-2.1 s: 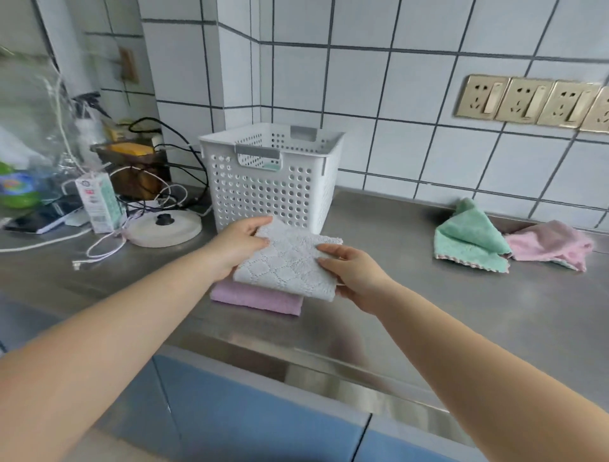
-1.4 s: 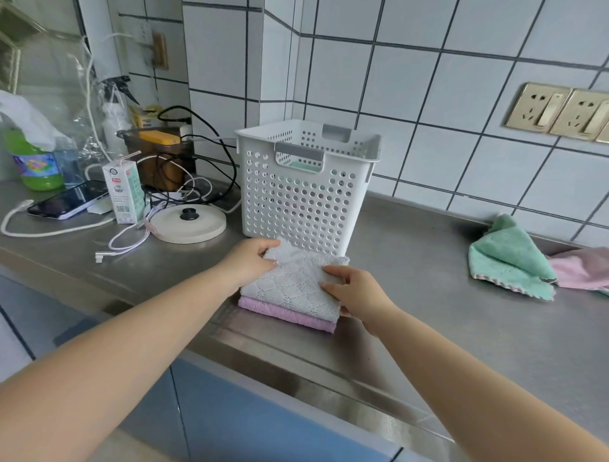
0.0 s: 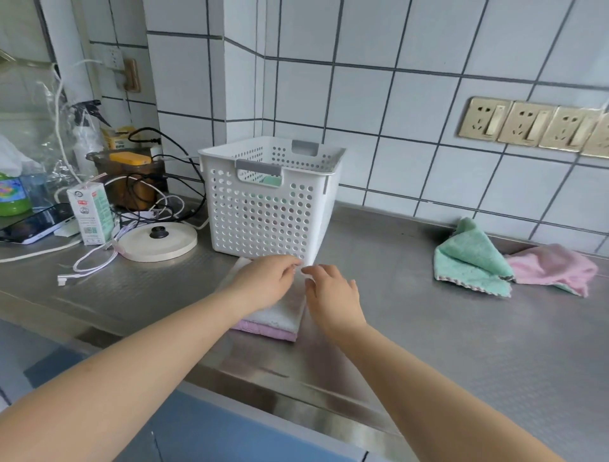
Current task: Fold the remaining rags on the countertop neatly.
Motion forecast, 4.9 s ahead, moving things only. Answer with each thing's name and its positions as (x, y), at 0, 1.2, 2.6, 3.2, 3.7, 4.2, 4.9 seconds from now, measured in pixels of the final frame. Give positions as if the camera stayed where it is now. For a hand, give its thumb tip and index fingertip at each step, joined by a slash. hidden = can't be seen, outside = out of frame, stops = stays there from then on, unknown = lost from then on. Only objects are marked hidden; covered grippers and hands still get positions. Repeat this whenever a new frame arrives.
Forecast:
green rag with pink reverse: (471, 259) (485, 252) (484, 226) (500, 331) (508, 403) (480, 365) (467, 363)
left hand: (294, 267)/(304, 258) (495, 282)/(492, 278) (418, 155)/(423, 143) (401, 286)/(401, 285) (399, 336)/(397, 338) (398, 302)/(389, 296) (424, 306)/(430, 284)
right hand: (312, 280)/(301, 268) (510, 299)/(494, 283) outside outside outside (592, 358)/(584, 353) (539, 331)/(535, 317)

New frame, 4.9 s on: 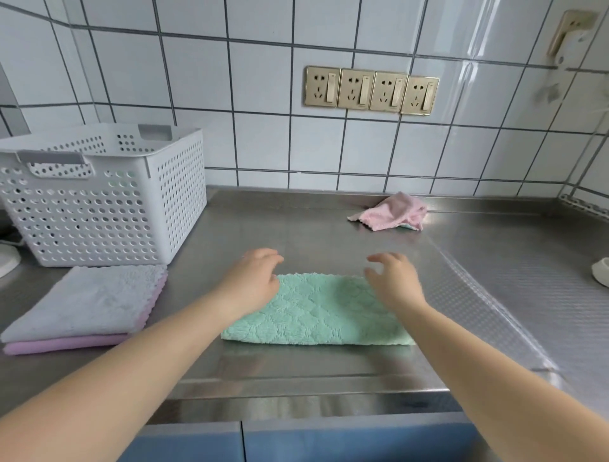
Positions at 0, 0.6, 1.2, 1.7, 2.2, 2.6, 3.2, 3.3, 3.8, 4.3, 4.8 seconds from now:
green rag with pink reverse: (319, 310) (319, 310) (316, 311) (318, 328) (320, 355) (320, 360) (311, 300) (308, 297) (312, 305) (306, 311) (306, 311)
left hand: (273, 270)/(280, 249) (300, 302)/(287, 273) (328, 337)/(337, 317) (283, 359)/(289, 359) (259, 345)/(284, 333) (251, 404)/(294, 357) (276, 307)/(268, 261) (274, 298)/(252, 245) (280, 294)/(254, 249) (301, 297)/(309, 278) (298, 299)/(287, 271)
right hand: (368, 266)/(368, 256) (335, 302)/(348, 278) (349, 290)/(326, 282) (359, 298)/(323, 296) (374, 349)/(346, 335) (388, 411)/(349, 361) (347, 290)/(362, 314) (339, 284)/(349, 303) (340, 294)/(344, 302) (309, 291)/(302, 272) (312, 301)/(324, 277)

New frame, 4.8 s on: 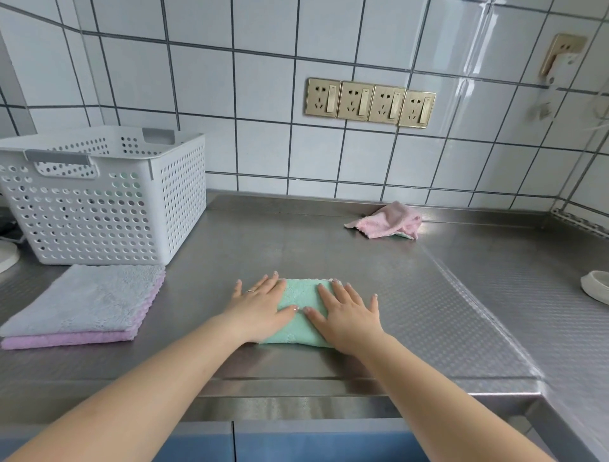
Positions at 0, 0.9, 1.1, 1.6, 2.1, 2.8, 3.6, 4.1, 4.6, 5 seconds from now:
green rag with pink reverse: (302, 311) (302, 308) (277, 299) (115, 277) (91, 290) stops
green rag with pink reverse: (388, 222) (388, 222) (388, 222) (388, 222) (388, 222) (388, 222) (388, 222) (388, 222) (381, 228) (371, 208)
left hand: (293, 303)/(284, 275) (274, 299)/(282, 268) (252, 286)/(258, 253) (86, 264)/(102, 236) (66, 281)/(77, 257) (105, 278)/(108, 258) (305, 245)/(311, 245) (346, 229)/(356, 228) (360, 203)/(363, 204) (343, 157)/(345, 156)
right hand: (307, 305)/(319, 283) (323, 308)/(326, 278) (299, 294)/(311, 264) (156, 271)/(168, 253) (128, 288)/(145, 269) (110, 286)/(129, 278) (355, 252)/(353, 245) (358, 241)/(361, 237) (386, 213)/(382, 213) (414, 209)/(405, 198)

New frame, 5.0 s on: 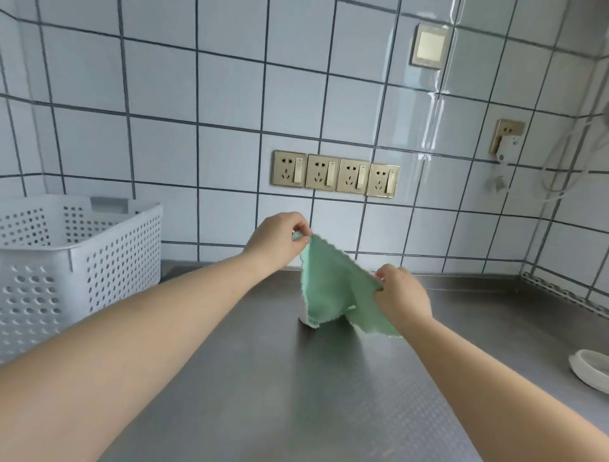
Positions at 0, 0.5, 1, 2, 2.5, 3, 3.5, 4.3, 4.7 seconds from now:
green rag with pink reverse: (341, 288) (284, 279) (271, 248) outside (277, 434) (277, 437) (273, 430) (273, 430) (266, 434)
left hand: (305, 236)/(308, 234) (217, 215)/(228, 212) (197, 186)/(208, 183) (170, 429)/(169, 425) (194, 383)/(193, 365) (205, 393)/(197, 385) (200, 379)/(201, 363) (237, 418)/(212, 376) outside
right hand: (387, 290)/(377, 277) (369, 255)/(359, 258) (353, 221)/(350, 221) (375, 426)/(381, 439) (360, 389)/(364, 391) (348, 388)/(355, 386) (344, 371)/(348, 357) (318, 421)/(322, 388) (281, 405)/(261, 396)

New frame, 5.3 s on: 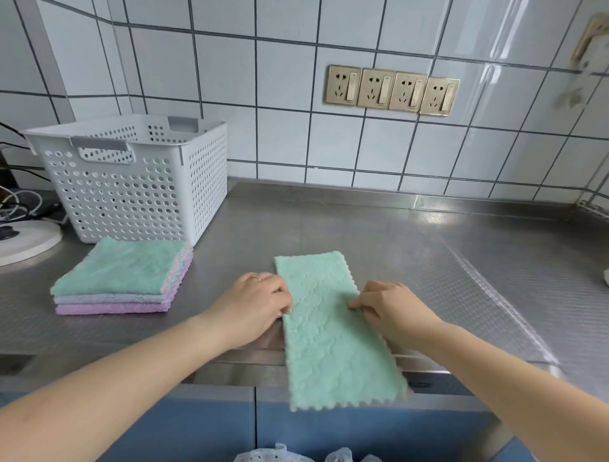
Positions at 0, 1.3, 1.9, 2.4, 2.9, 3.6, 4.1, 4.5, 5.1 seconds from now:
green rag with pink reverse: (330, 331) (328, 273) (327, 288) (324, 291) (324, 291) (322, 286) (249, 250) (137, 230) (100, 254)
left hand: (274, 323)/(282, 318) (302, 265)/(299, 266) (304, 271)/(281, 244) (317, 276)/(316, 258) (318, 276)/(307, 255) (295, 276)/(300, 249) (231, 239)/(237, 206) (123, 219)/(135, 191) (108, 251)/(110, 229)
right hand: (363, 303)/(345, 302) (359, 270)/(368, 286) (358, 280)/(368, 267) (329, 279)/(326, 271) (329, 278)/(342, 263) (347, 288)/(357, 266) (275, 260)/(273, 267) (181, 233)/(198, 213) (146, 255)/(164, 241)

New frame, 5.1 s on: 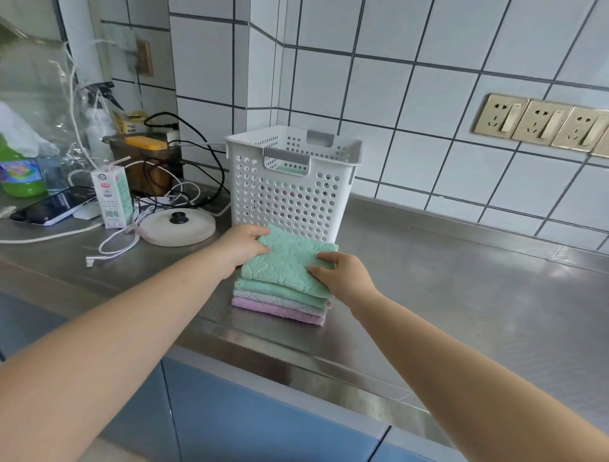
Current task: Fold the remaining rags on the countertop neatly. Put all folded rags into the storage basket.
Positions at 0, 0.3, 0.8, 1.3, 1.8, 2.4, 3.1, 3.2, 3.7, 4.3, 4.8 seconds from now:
light grey rag: (279, 302) (279, 302) (279, 302) (279, 302) (299, 301) (432, 279) (486, 185) (483, 168) (339, 108) (297, 163) (296, 181)
purple rag: (278, 311) (278, 311) (278, 311) (278, 311) (299, 310) (431, 286) (484, 192) (480, 175) (337, 114) (294, 167) (294, 185)
green rag with pink reverse: (281, 292) (281, 292) (281, 292) (281, 292) (299, 293) (430, 274) (483, 185) (479, 168) (338, 109) (299, 163) (299, 181)
green rag with pink reverse: (287, 261) (290, 267) (290, 267) (290, 267) (309, 260) (444, 242) (500, 134) (496, 115) (348, 65) (304, 129) (304, 147)
left hand: (268, 253)/(267, 232) (273, 231)/(279, 212) (286, 259)/(283, 239) (272, 252)/(250, 266) (288, 250)/(284, 256) (404, 241)/(403, 244) (444, 163)/(439, 171) (438, 147)/(432, 157) (318, 93)/(307, 102) (290, 146)/(294, 149) (291, 161)/(280, 149)
right hand: (308, 265)/(317, 253) (322, 246)/(326, 238) (309, 270)/(308, 252) (323, 269)/(324, 282) (332, 257)/(328, 268) (458, 246)/(438, 250) (500, 165)/(486, 180) (495, 149)/(480, 164) (368, 100)/(370, 106) (327, 163)/(323, 165) (325, 178)/(327, 183)

